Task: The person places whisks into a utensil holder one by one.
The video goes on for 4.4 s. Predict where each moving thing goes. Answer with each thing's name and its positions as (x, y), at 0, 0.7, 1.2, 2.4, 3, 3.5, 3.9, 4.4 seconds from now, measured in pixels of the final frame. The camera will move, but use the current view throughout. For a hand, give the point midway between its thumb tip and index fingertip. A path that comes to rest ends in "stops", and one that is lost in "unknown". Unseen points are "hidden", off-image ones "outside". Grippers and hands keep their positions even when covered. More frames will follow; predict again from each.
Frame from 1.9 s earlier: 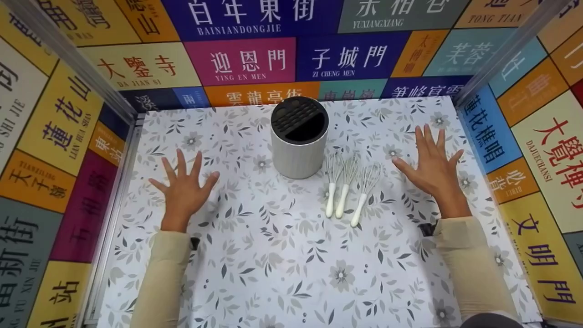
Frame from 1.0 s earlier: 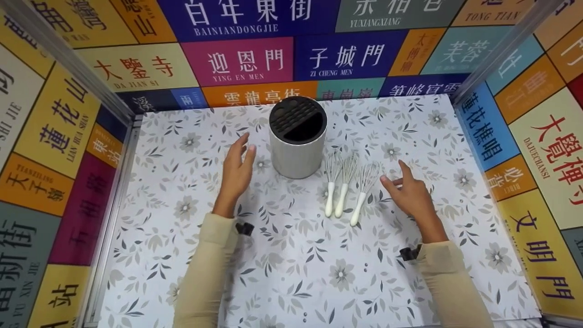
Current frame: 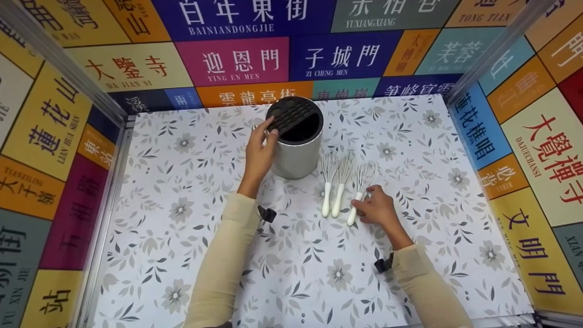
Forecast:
white-handled wire whisk: (359, 193) (362, 187) (349, 169) (305, 97) (288, 112) (287, 122) (287, 125) (289, 128)
right hand: (365, 190) (366, 185) (353, 168) (308, 103) (294, 116) (293, 116) (289, 116) (288, 119)

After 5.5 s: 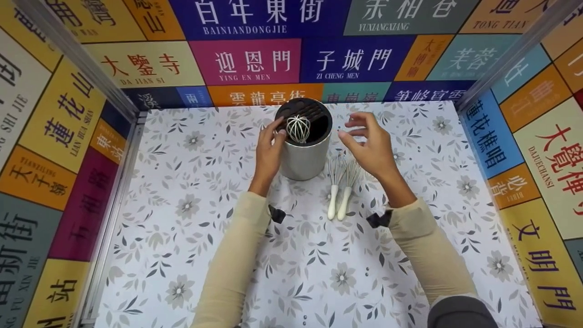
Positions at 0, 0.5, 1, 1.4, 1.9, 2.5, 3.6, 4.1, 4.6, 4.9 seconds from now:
white-handled wire whisk: (348, 188) (348, 188) (348, 188) (349, 187) (350, 187) (349, 180) (342, 159) (340, 138) (333, 119) (332, 106)
right hand: (349, 121) (368, 149) (362, 172) (356, 181) (356, 183) (355, 175) (347, 155) (346, 135) (339, 116) (338, 104)

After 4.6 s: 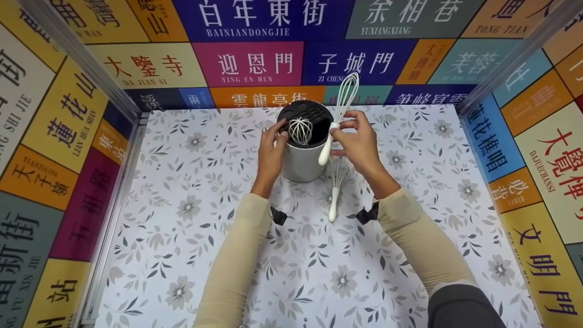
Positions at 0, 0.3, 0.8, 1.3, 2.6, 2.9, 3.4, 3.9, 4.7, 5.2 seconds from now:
white-handled wire whisk: (336, 121) (335, 109) (332, 94) (324, 105) (318, 121) (315, 125) stops
right hand: (341, 118) (340, 107) (338, 91) (330, 103) (325, 108) (324, 102) (324, 106) (334, 107) (358, 142) (351, 165)

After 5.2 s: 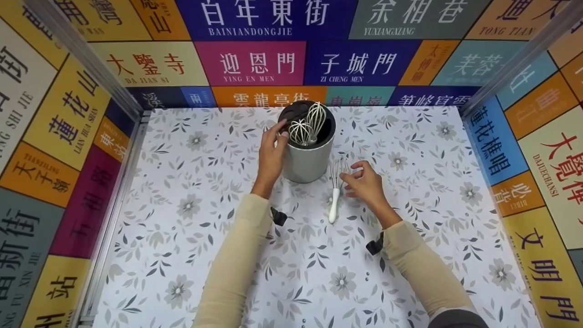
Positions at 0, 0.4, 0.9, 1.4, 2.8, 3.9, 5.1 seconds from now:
white-handled wire whisk: (336, 189) (336, 189) (336, 189) (337, 188) (343, 121) (332, 113) (328, 123)
right hand: (352, 166) (346, 175) (342, 184) (342, 186) (346, 120) (335, 111) (340, 108)

